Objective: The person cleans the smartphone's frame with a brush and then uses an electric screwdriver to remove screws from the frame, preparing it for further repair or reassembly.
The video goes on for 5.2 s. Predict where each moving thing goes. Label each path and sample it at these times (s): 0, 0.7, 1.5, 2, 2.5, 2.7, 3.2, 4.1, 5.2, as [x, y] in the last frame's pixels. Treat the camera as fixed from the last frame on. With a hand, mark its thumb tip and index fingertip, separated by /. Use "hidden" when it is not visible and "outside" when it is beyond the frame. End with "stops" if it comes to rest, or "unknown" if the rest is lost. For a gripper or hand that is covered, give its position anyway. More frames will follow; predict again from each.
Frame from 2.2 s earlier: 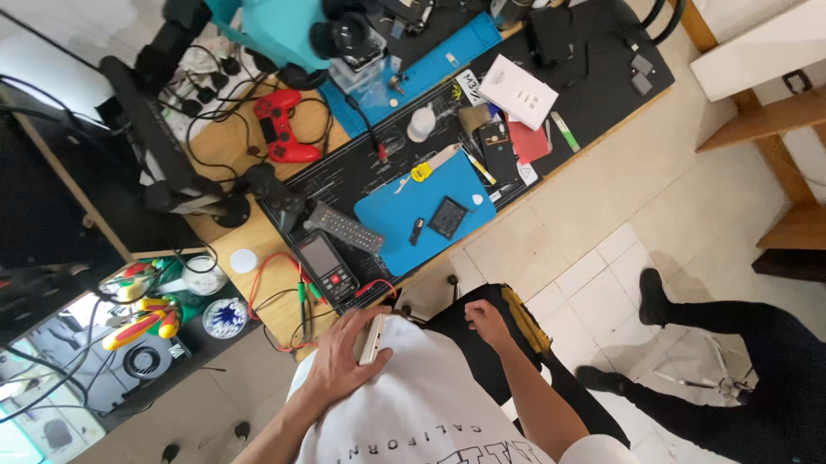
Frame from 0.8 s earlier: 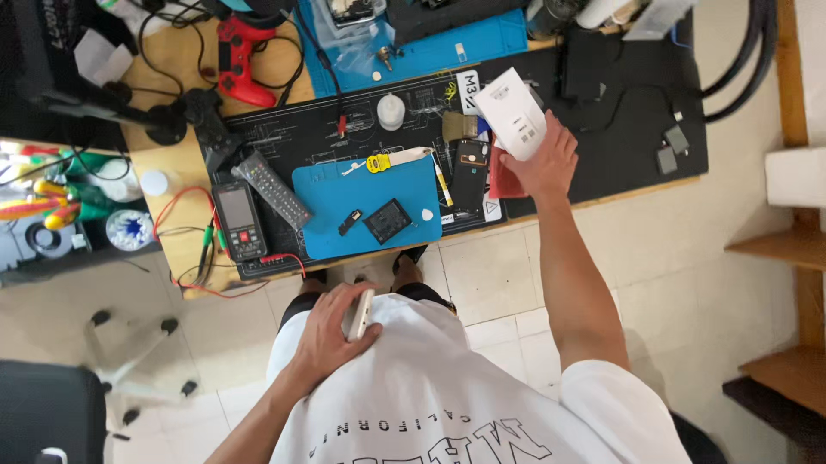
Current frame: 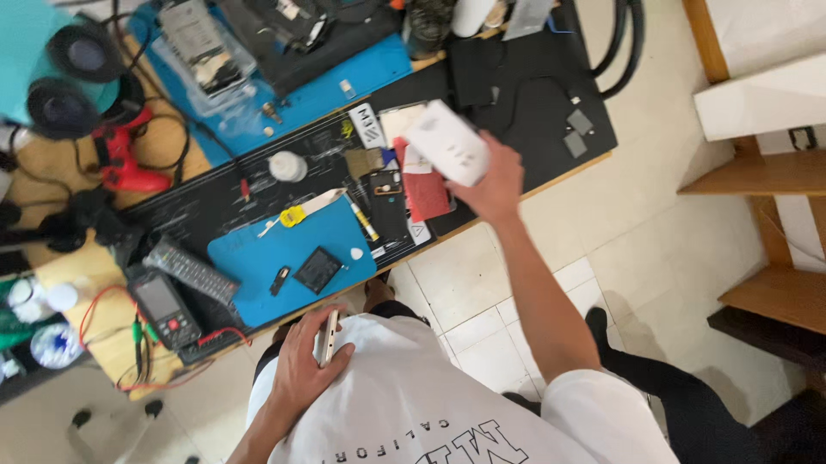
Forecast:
white smartphone frame with Samsung battery: [328, 338] [371, 326] [485, 336] [519, 349] [521, 338] [528, 329] [528, 322] [506, 322] [449, 291]
white cardboard box: [448, 143] [415, 138] stops
wooden desk drawer: hidden hidden [508, 196] [511, 194] [512, 209] [519, 221] [525, 230] [535, 228] [523, 199]
left hand: [351, 345]/[343, 309] [391, 339]/[391, 302] [501, 343]/[495, 313] [537, 353]/[525, 325] [541, 340]/[524, 312] [549, 329]/[531, 303] [549, 324]/[532, 298] [529, 325]/[508, 300] [470, 296]/[458, 270]
right hand: [447, 187]/[486, 132] [467, 196]/[484, 174] [517, 198]/[512, 197] [511, 192]/[511, 197] [518, 209]/[527, 212] [527, 222]/[529, 225] [534, 242]/[534, 239] [576, 220]/[543, 228] [537, 169]/[515, 185]

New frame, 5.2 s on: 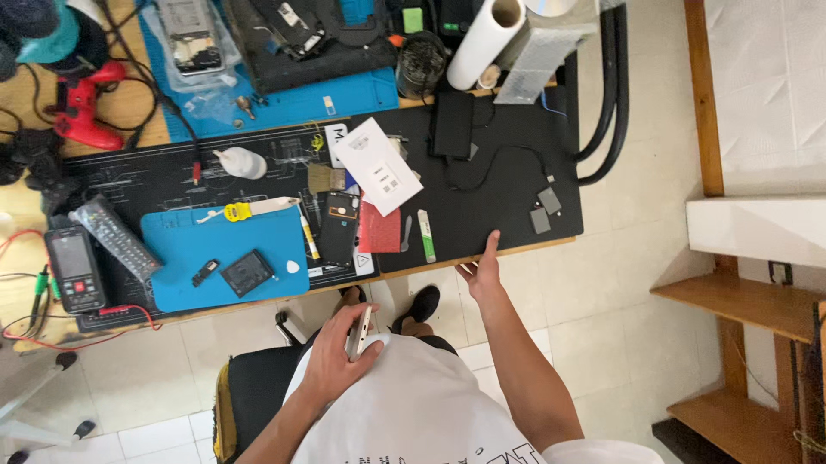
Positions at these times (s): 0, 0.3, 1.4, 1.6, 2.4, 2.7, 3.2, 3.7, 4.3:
white smartphone frame with Samsung battery: [359, 333] [330, 327] [331, 322] [352, 314] [501, 353] [494, 350] [408, 358] [309, 351] [262, 366]
left hand: [378, 344]/[376, 313] [348, 338]/[344, 308] [350, 335]/[353, 302] [368, 334]/[377, 303] [510, 375]/[521, 348] [505, 368]/[513, 337] [424, 371]/[418, 337] [329, 360]/[318, 329] [283, 369]/[264, 340]
right hand: [497, 233]/[477, 241] [497, 233]/[481, 242] [502, 262]/[477, 261] [466, 301]/[452, 304] [531, 359]/[526, 360] [545, 346]/[540, 345] [450, 309]/[448, 306] [430, 297]/[425, 293] [388, 294]/[390, 294]

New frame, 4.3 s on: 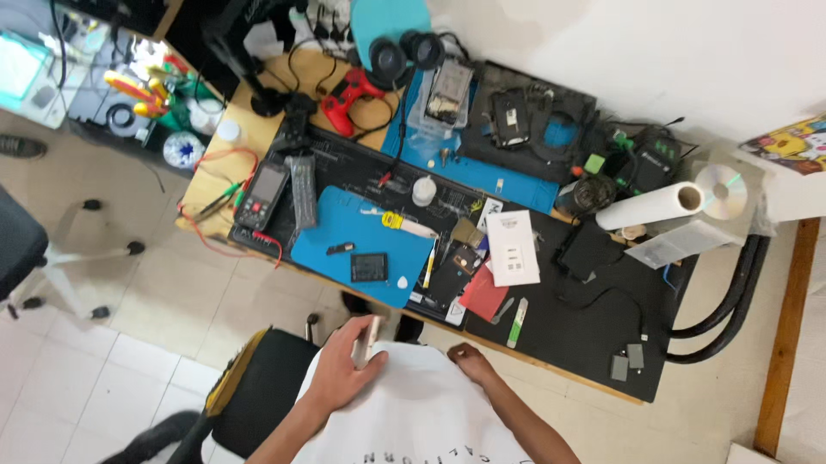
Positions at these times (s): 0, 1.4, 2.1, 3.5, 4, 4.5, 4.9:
white smartphone frame with Samsung battery: [368, 340] outside outside outside outside outside outside
black zippered tool case: hidden outside outside hidden hidden [43, 54] [29, 64]
left hand: [385, 352]/[378, 321] outside/[28, 137] outside [22, 46]/[8, 19] [47, 54]/[41, 32] [22, 59]/[21, 42] [4, 76]/[5, 61]
right hand: [448, 350]/[447, 352] [51, 198]/[69, 202] [36, 116]/[43, 125] outside outside outside outside

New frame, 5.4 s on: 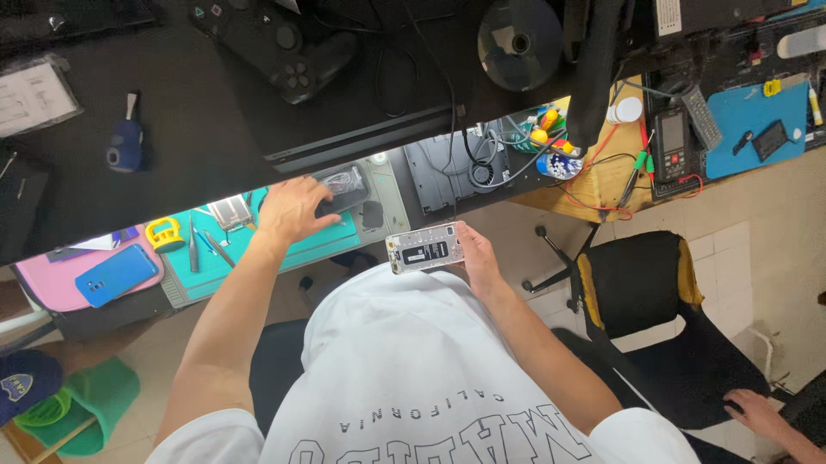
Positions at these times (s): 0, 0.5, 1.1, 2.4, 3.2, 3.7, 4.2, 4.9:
white smartphone frame with Samsung battery: [426, 247] [440, 245] [419, 264] [408, 315] [345, 258] [282, 270] [268, 264] [252, 271]
black zippered tool case: [329, 192] [330, 199] [304, 172] stops
blue and yellow electric screwdriver: hidden hidden [367, 218] [376, 279] [347, 212] [345, 222] [358, 225] [342, 249]
left hand: [336, 217]/[325, 199] [324, 171]/[314, 164] [344, 204]/[357, 206] [280, 203]/[272, 203] [361, 269]/[366, 254] [288, 274]/[307, 259] [265, 278]/[296, 261] [221, 274]/[282, 259]
right hand: [457, 221]/[442, 233] [491, 218]/[458, 230] [390, 212]/[373, 209] [379, 266]/[364, 269] [340, 211]/[341, 202] [333, 220]/[344, 204] [356, 224]/[352, 207] [340, 251]/[336, 228]

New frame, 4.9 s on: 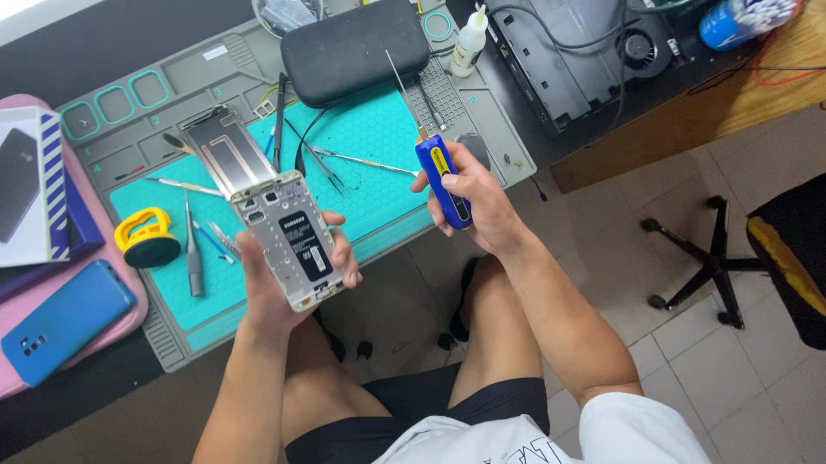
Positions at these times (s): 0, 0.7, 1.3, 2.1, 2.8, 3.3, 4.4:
white smartphone frame with Samsung battery: [290, 241] [281, 246] [287, 242] [281, 233] [269, 234] [271, 184] [276, 147]
blue and yellow electric screwdriver: [443, 180] [446, 209] [437, 178] [395, 154] [347, 125] [387, 135] [426, 162]
left hand: [233, 244]/[341, 219] [219, 249]/[327, 208] [238, 243]/[328, 206] [229, 221]/[319, 196] [208, 235]/[306, 189] [203, 177]/[297, 132] [204, 143]/[292, 87]
right hand: [443, 175]/[423, 151] [447, 198]/[424, 178] [446, 195]/[416, 134] [401, 167]/[373, 106] [350, 135]/[321, 73] [388, 119]/[350, 111] [417, 171]/[392, 134]

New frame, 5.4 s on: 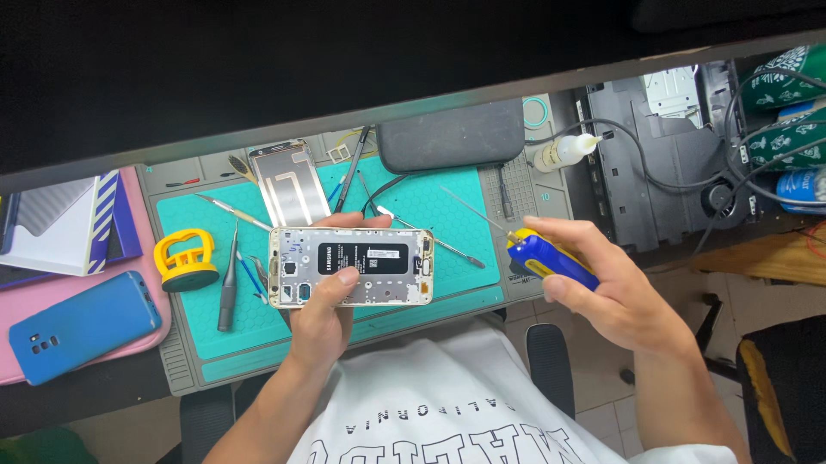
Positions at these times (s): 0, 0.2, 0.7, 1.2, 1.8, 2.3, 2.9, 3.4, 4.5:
white smartphone frame with Samsung battery: [351, 267] [351, 268] [352, 275] [359, 278] [370, 282] [364, 278] [358, 276] [374, 269] [397, 247]
blue and yellow electric screwdriver: [552, 260] [559, 278] [568, 286] [566, 288] [565, 291] [569, 292] [574, 288] [468, 279] [565, 271]
left hand: [352, 272]/[357, 218] [356, 274]/[356, 220] [358, 279]/[355, 228] [366, 282]/[363, 234] [377, 285]/[375, 238] [373, 280]/[368, 235] [360, 278]/[362, 231] [350, 272]/[371, 219] [364, 252]/[391, 220]
right hand: [551, 276]/[531, 219] [560, 294]/[532, 245] [567, 303]/[532, 255] [563, 306]/[529, 258] [559, 309]/[526, 262] [563, 311]/[530, 264] [568, 307]/[542, 256] [436, 286]/[445, 267] [570, 297]/[539, 250]

